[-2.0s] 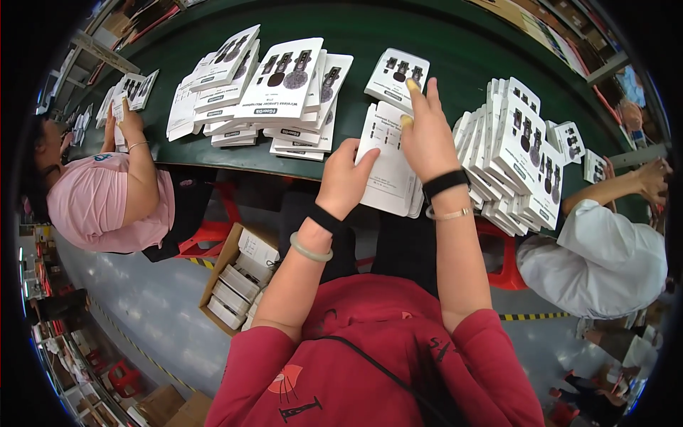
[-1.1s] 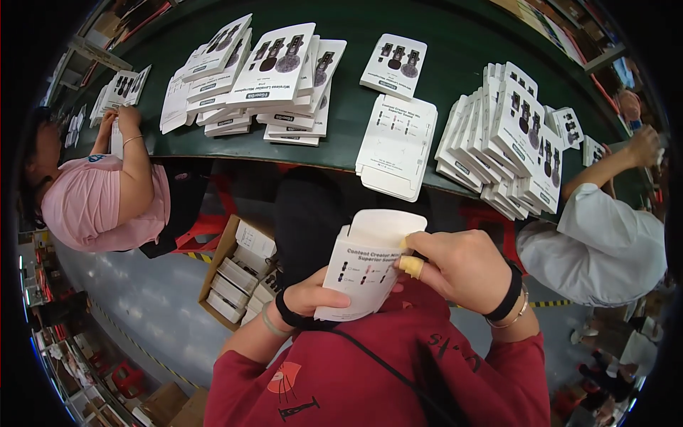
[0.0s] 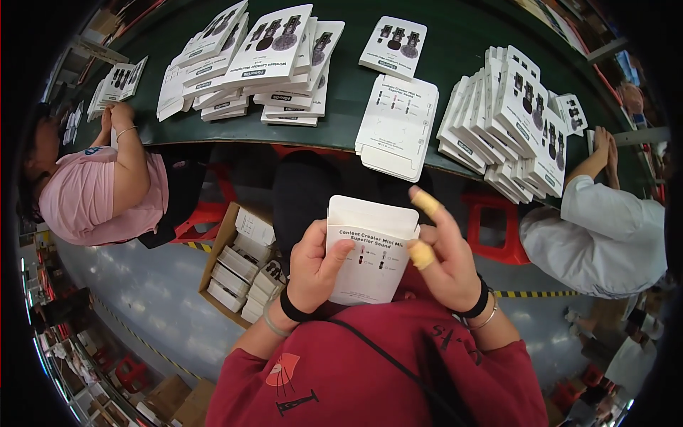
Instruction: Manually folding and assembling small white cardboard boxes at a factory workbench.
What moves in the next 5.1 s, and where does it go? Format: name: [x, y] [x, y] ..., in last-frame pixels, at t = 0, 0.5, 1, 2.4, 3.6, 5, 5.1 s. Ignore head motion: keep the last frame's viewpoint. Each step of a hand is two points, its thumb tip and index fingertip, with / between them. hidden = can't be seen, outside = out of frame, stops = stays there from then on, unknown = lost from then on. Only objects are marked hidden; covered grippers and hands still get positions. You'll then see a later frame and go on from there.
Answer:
white microphone box: [368, 251] [370, 256] [362, 263] [467, 110] [415, 55] stops
white microphone box: [397, 125] [397, 125] [397, 125] [397, 125] [370, 167] [373, 262] [374, 262]
left hand: [351, 243]/[346, 220] [349, 251]/[336, 217] [345, 248]/[329, 217] [362, 160]/[350, 143] [348, 176]/[349, 159] [356, 300]/[390, 249] [356, 298]/[384, 250]
right hand: [410, 242]/[401, 214] [400, 232]/[381, 210] [388, 255]/[372, 234] [511, 164]/[513, 127] [393, 144]/[403, 122] [405, 269]/[416, 257] [404, 270]/[411, 255]

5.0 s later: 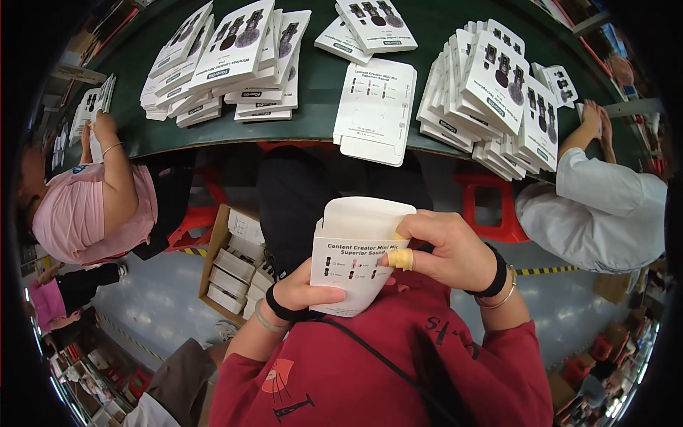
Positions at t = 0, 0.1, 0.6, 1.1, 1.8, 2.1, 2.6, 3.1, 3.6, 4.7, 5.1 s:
white microphone box: [357, 256] [358, 255] [359, 239] [359, 245] [349, 264] [351, 267] [357, 263] [384, 0] [361, 8] stops
left hand: [341, 297]/[375, 240] [342, 294]/[370, 242] [342, 243]/[341, 215] [340, 239]/[322, 199] [330, 236]/[339, 213] [337, 234]/[341, 227] [355, 249]/[346, 218] [377, 17]/[374, 1] [360, 45]/[360, 22] [496, 89]/[444, 70] [484, 10]/[433, 14]
right hand: [390, 262]/[401, 248] [388, 262]/[395, 246] [391, 245]/[381, 215] [397, 215]/[372, 198] [382, 240]/[366, 222] [381, 236]/[369, 230] [406, 248]/[397, 229] [479, 218]/[466, 202] [489, 214]/[476, 203] [538, 154]/[531, 139] [536, 158]/[531, 142]

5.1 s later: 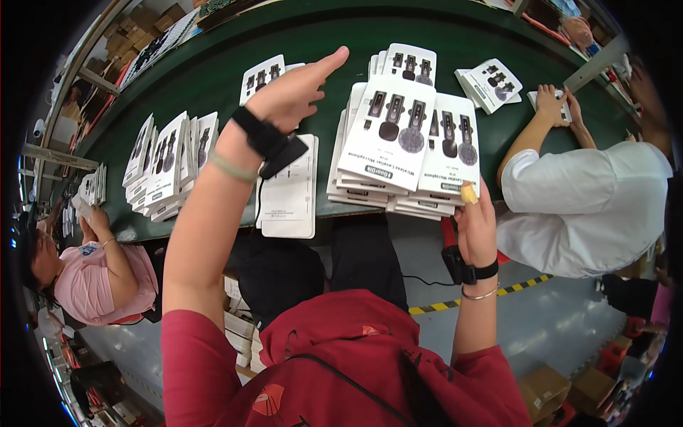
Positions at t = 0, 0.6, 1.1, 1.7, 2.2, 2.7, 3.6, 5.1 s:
white microphone box: [288, 192] [288, 192] [288, 192] [288, 192] [288, 192] [288, 192] [313, 243] [316, 238]
large double stack of white boxes: [406, 147] [402, 150] [406, 144] [403, 137] [401, 124] [407, 118] stops
small stack of white boxes: [406, 66] [431, 72] [438, 64] [438, 64] hidden hidden hidden hidden
left hand: [344, 53]/[323, 71] [395, 41]/[386, 66] [366, 80]/[349, 109] [372, 124]/[379, 137] [371, 99]/[377, 108] [373, 86]/[377, 99] [313, 239]/[289, 222] [315, 224]/[291, 213]
right hand: [467, 187]/[464, 167] [462, 193]/[466, 173] [462, 188]/[471, 165] [455, 167]/[458, 139] [446, 145]/[446, 119] [464, 128]/[460, 111] [344, 254]/[343, 227] [350, 247]/[341, 234]

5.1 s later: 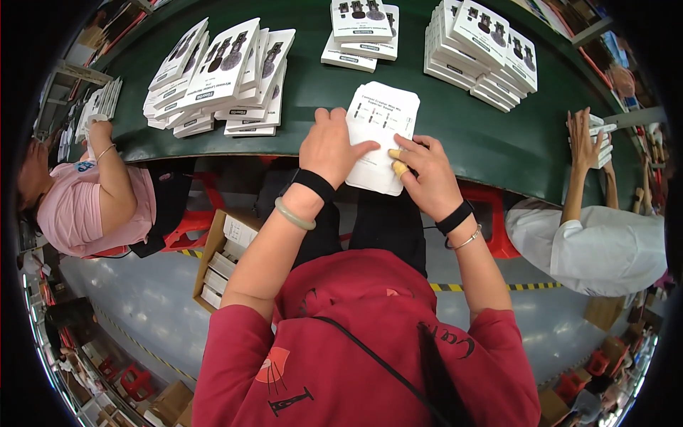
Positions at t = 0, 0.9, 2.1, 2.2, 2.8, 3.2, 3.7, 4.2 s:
white microphone box: [379, 137] [357, 238] [358, 272] [359, 271] [363, 283] [363, 288] [371, 289] [365, 281]
left hand: [367, 136]/[341, 120] [349, 274]/[390, 230] [328, 262]/[331, 238] [327, 263]/[331, 239] [334, 262]/[329, 229] [336, 252]/[344, 241] [352, 265]/[334, 263] [356, 253]/[347, 252]
right hand: [403, 168]/[396, 151] [388, 228]/[404, 212] [394, 244]/[384, 218] [393, 246]/[385, 219] [389, 272]/[371, 251] [385, 261]/[369, 247] [392, 274]/[388, 270] [406, 276]/[397, 263]

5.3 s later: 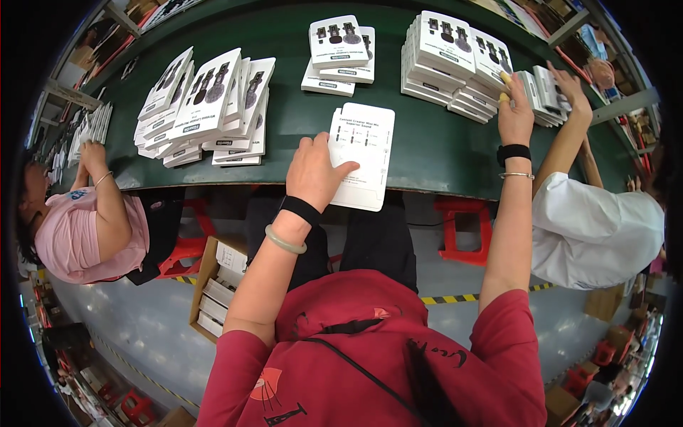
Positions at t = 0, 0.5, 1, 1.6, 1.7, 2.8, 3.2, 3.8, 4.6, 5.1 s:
white microphone box: [361, 155] [361, 155] [357, 158] [339, 272] [337, 275] [339, 287] [337, 295] [341, 300] [478, 160] [480, 163]
left hand: [353, 165]/[325, 139] [347, 164]/[328, 147] [347, 172]/[329, 138] [335, 296]/[369, 257] [336, 299]/[359, 262] [322, 271]/[311, 244] [318, 268]/[325, 251] [331, 267]/[320, 268] [358, 167]/[327, 146] [350, 178]/[322, 161]
right hand: [505, 92]/[508, 73] [377, 147]/[379, 127] [377, 140]/[398, 134] [374, 260]/[387, 248] [365, 265]/[375, 251] [366, 269]/[351, 251] [364, 274]/[350, 256] [368, 279]/[368, 271] [480, 200]/[484, 181] [383, 156]/[387, 137]

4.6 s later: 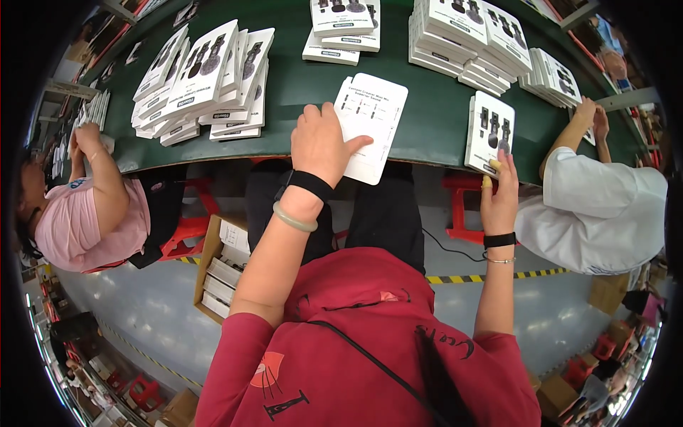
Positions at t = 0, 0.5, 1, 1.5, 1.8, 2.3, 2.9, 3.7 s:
white microphone box: [368, 126] [365, 139] [356, 167] [342, 243] [342, 256] [345, 265] [342, 289] [354, 302]
left hand: [363, 138]/[330, 116] [354, 149]/[325, 132] [341, 164]/[315, 136] [328, 291]/[383, 241] [330, 301]/[368, 254] [325, 256]/[316, 219] [330, 274]/[320, 247] [334, 272]/[323, 268]
right hand: [491, 176]/[496, 156] [389, 126]/[393, 106] [375, 145]/[392, 137] [373, 243]/[379, 222] [377, 253]/[385, 234] [384, 256]/[381, 225] [381, 279]/[362, 257] [377, 281]/[370, 276]

